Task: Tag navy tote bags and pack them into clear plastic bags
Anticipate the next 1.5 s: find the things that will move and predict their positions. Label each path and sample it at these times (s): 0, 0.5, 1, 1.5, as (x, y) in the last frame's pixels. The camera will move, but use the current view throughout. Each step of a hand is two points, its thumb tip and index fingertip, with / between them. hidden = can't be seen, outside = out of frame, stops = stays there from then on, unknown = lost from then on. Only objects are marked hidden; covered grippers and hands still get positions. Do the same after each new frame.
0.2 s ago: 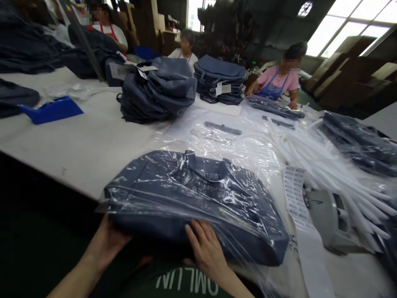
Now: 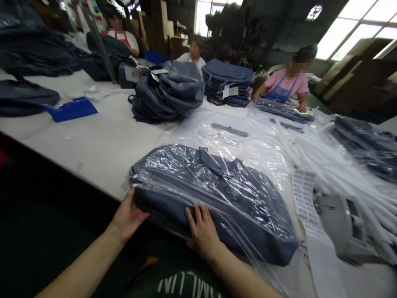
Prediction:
navy tote bag: (211, 203) (217, 170) (219, 150) (221, 143)
clear plastic bag: (214, 190) (221, 164) (223, 146) (224, 140)
left hand: (139, 189)/(145, 185) (173, 183)/(180, 175) (200, 170)/(204, 161) (191, 160)/(200, 155)
right hand: (188, 242)/(186, 208) (223, 187)/(213, 170) (229, 155)/(224, 147) (238, 153)/(230, 143)

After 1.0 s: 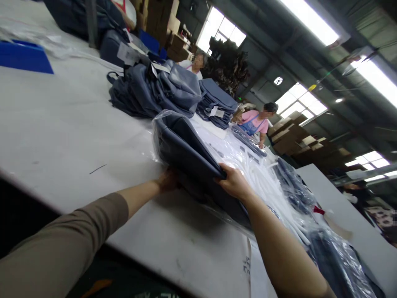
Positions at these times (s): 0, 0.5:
left hand: (179, 184)/(185, 175) (171, 171)/(181, 167)

